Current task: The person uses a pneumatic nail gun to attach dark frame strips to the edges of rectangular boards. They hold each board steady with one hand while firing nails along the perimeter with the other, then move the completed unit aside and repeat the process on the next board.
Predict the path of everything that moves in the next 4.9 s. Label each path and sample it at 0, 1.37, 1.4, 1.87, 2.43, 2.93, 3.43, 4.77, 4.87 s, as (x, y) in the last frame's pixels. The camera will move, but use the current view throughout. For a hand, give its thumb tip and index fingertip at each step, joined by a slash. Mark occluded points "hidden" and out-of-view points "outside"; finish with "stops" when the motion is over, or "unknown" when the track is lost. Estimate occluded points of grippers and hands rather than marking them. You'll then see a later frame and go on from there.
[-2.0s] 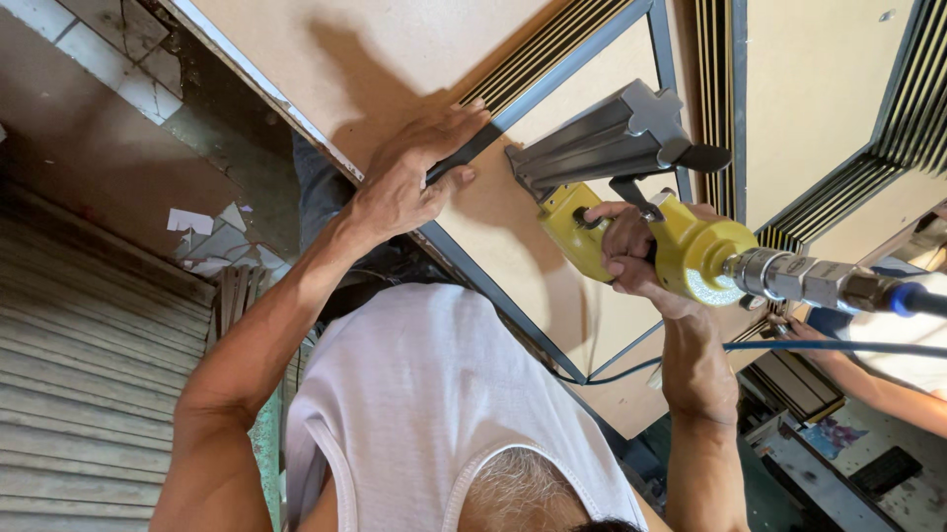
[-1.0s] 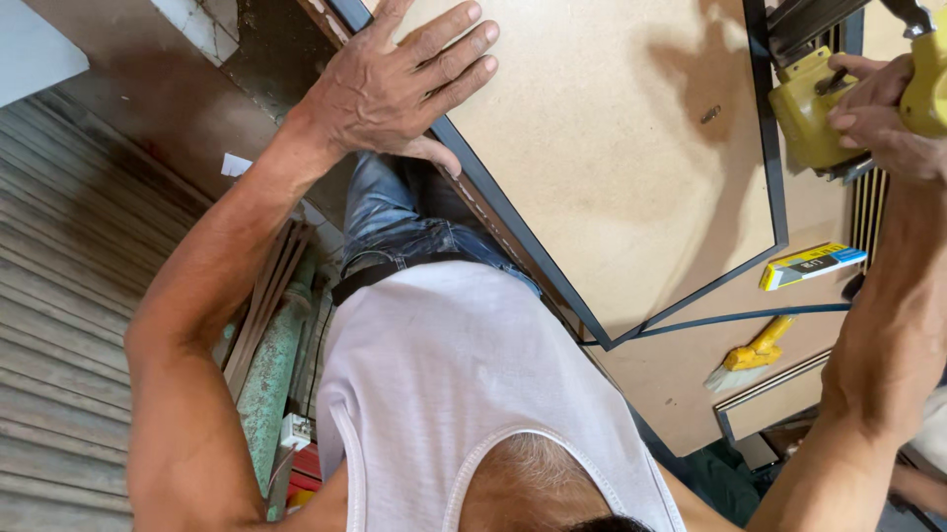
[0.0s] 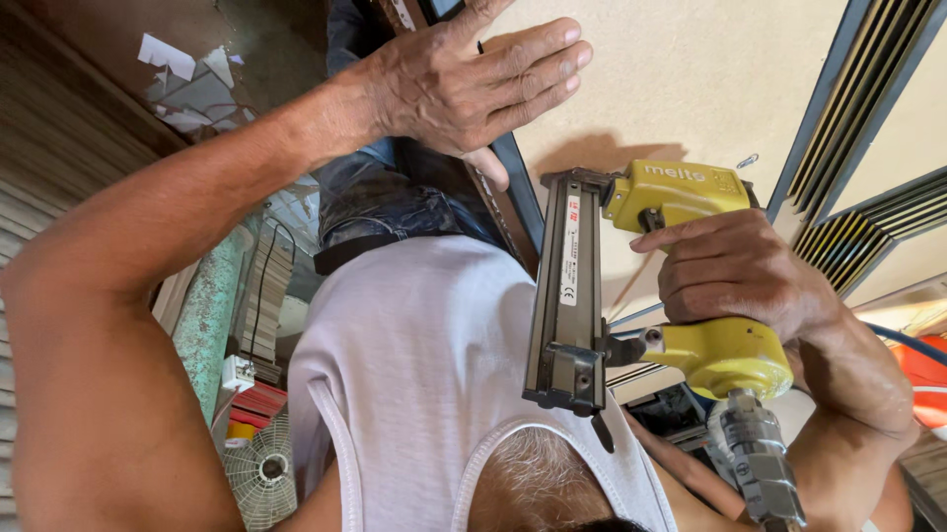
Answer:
yellow pneumatic nail gun: (658, 281) (647, 373) (647, 370) (657, 379) (623, 331) (601, 328) (597, 344) stops
tan board with dark frame: (673, 96) (673, 96) (673, 96) (673, 96) (643, 176) (845, 331) (792, 290) outside outside
left hand: (479, 182)/(567, 71) (524, 267)/(577, 227) (523, 266)/(576, 226) (521, 266)/(578, 218) (523, 223)/(539, 218) (800, 345)/(830, 338) (790, 280)/(865, 249) outside outside
right hand: (687, 364)/(691, 325) (653, 431)/(667, 402) (657, 435)/(670, 404) (650, 407)/(659, 388) (608, 340)/(620, 344) (597, 330)/(602, 333) (592, 341)/(594, 346) (587, 346)/(585, 349) (585, 349)/(583, 352)

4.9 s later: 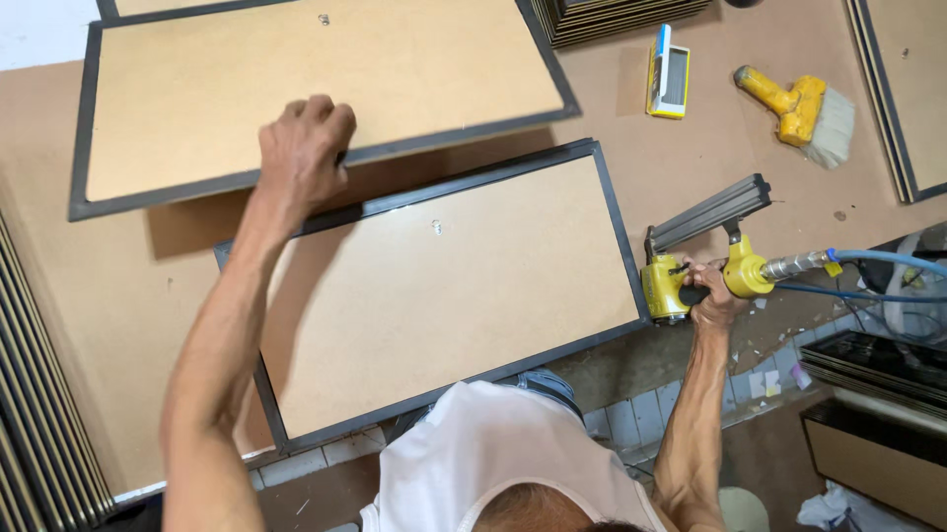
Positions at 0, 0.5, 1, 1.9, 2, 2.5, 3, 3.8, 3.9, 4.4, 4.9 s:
yellow pneumatic nail gun: (707, 259) (709, 271) (706, 246) (646, 101) (682, 125) (707, 369) (555, 397) (680, 380) (677, 344) (605, 281) (574, 262)
tan board with dark frame: (318, 86) (309, 79) (311, 81) (321, 82) (390, 70) stops
tan board with dark frame: (436, 288) (436, 288) (436, 288) (436, 288) (436, 288) (476, 276) (481, 254) (414, 270) stops
left hand: (323, 134)/(336, 111) (387, 150)/(359, 90) (175, 140)/(88, 120) (228, 158)/(164, 129) (296, 175)/(252, 145) (495, 200)/(461, 177) (501, 186)/(460, 179) (554, 247)/(548, 188) (563, 271)/(563, 207) (551, 364)/(553, 275) (511, 309)/(519, 276)
right hand: (706, 268)/(716, 268) (705, 278)/(719, 278) (710, 256)/(717, 253) (642, 96)/(637, 97) (691, 117)/(691, 116) (697, 381)/(706, 376) (548, 419)/(555, 417) (670, 411)/(688, 395) (661, 367)/(672, 357) (580, 272)/(590, 265) (549, 273)/(569, 255)

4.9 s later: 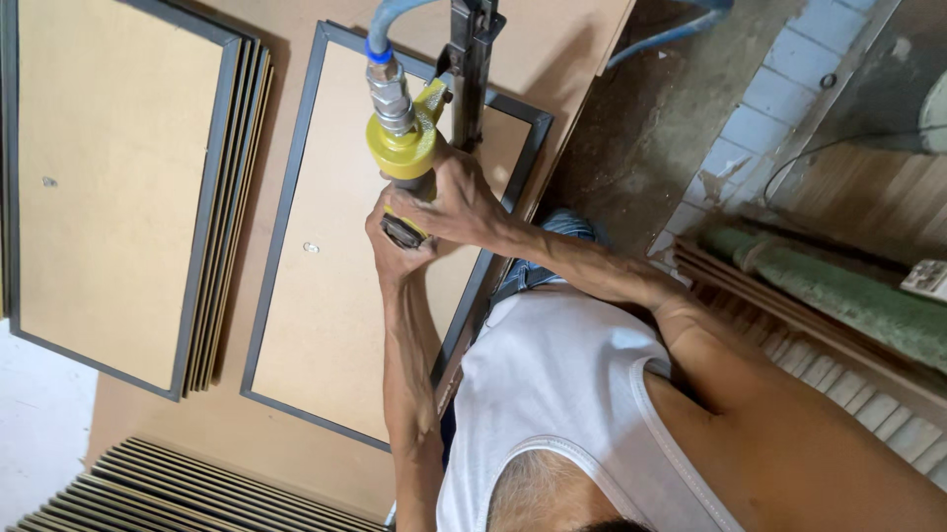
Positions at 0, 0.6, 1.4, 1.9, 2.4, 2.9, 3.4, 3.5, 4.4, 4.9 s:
yellow pneumatic nail gun: (426, 140) (425, 149) (422, 149) (325, 103) (330, 101) (328, 104) (418, 112) (421, 91) (356, 79) (329, 94)
left hand: (436, 226)/(418, 192) (434, 230)/(412, 180) (432, 226)/(410, 181) (361, 195)/(334, 161) (362, 195)/(339, 156) (364, 191)/(344, 154) (353, 236)/(304, 227) (319, 251)/(270, 249) (318, 240)/(294, 227) (322, 231)/(301, 222)
right hand: (393, 194)/(397, 155) (399, 197)/(398, 159) (393, 204)/(391, 161) (300, 155)/(308, 116) (303, 153)/(303, 100) (309, 156)/(307, 108) (425, 161)/(411, 115) (424, 131)/(422, 77) (362, 77)/(364, 61) (328, 98)/(327, 79)

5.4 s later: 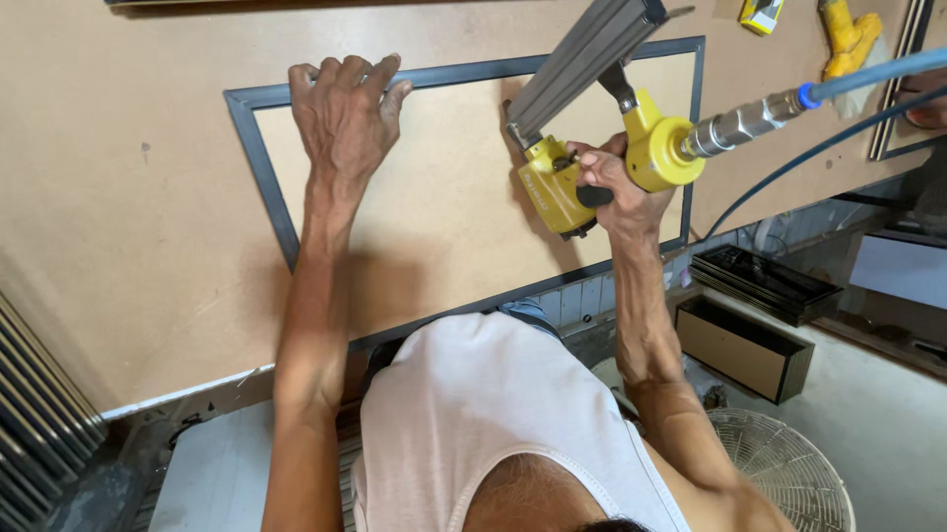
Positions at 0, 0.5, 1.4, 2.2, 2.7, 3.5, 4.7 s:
yellow pneumatic nail gun: (595, 140) (539, 127) (625, 204) (628, 194) (573, 199) (577, 201) (384, 68)
tan board with dark frame: (466, 192) (466, 192) (466, 192) (466, 192) (442, 150) (462, 174) (439, 205)
left hand: (413, 88)/(400, 60) (422, 96)/(401, 88) (424, 90)/(362, 11) (373, 178)/(290, 116) (279, 67)/(223, 34) (306, 277)/(258, 237) (372, 269)/(335, 246)
right hand: (594, 153)/(601, 156) (547, 142)/(554, 136) (626, 215)/(632, 213) (632, 211)/(642, 203) (557, 232)/(572, 221) (565, 225)/(575, 199) (408, 90)/(414, 89)

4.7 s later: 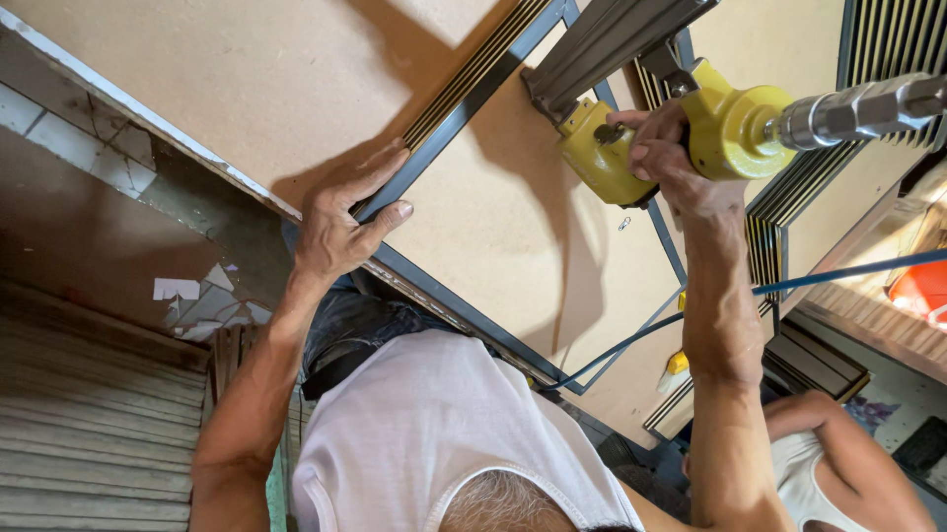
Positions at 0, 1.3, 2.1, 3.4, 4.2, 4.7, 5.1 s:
yellow pneumatic nail gun: (651, 111) (654, 187) (692, 167) (572, 349) (624, 403) (622, 387) (637, 379)
left hand: (409, 206)/(399, 153) (417, 210)/(402, 145) (420, 295)/(438, 211) (434, 304)/(447, 219) (496, 346)/(525, 292) (494, 350)/(529, 293) (474, 301)/(484, 240)
right hand: (641, 139)/(649, 143) (652, 223)/(660, 226) (713, 181)/(714, 182) (612, 404)/(598, 368) (632, 418)/(636, 405) (685, 377)/(657, 382) (646, 392)/(643, 384)

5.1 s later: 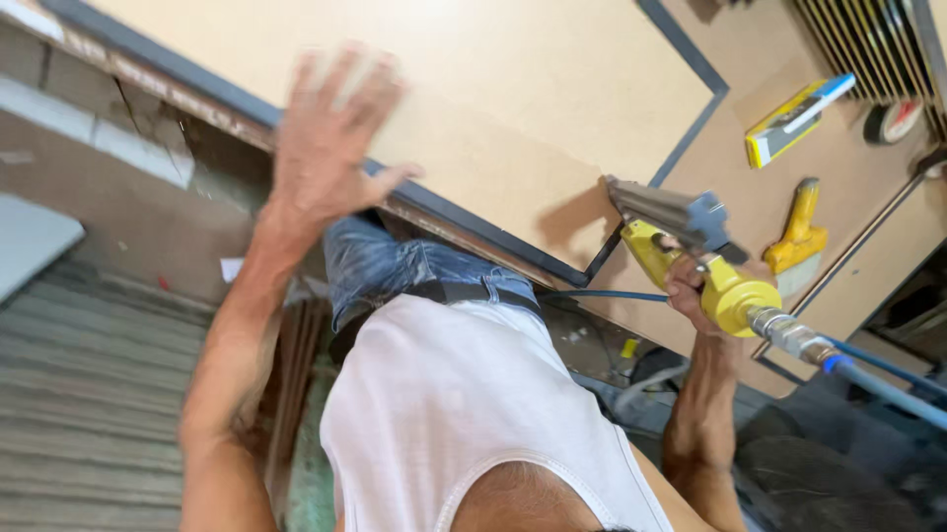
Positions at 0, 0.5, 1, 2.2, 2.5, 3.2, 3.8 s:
yellow pneumatic nail gun: (692, 259) (622, 258) (644, 262) (628, 270) (615, 314) (577, 265) (570, 185)
tan board with dark frame: (459, 89) (458, 40) outside outside stops
tan board with dark frame: hidden hidden (477, 94) (477, 94) (484, 84) (430, 35) (430, 35)
left hand: (412, 171)/(388, 73) outside outside outside (558, 44)/outside (473, 270)/(541, 205) (476, 172)/(513, 148)
right hand: (708, 274)/(704, 265) (599, 264)/(614, 271) (628, 266)/(639, 275) (609, 273)/(616, 277) (621, 319)/(628, 323) (579, 273)/(587, 265) (569, 171)/(588, 175)

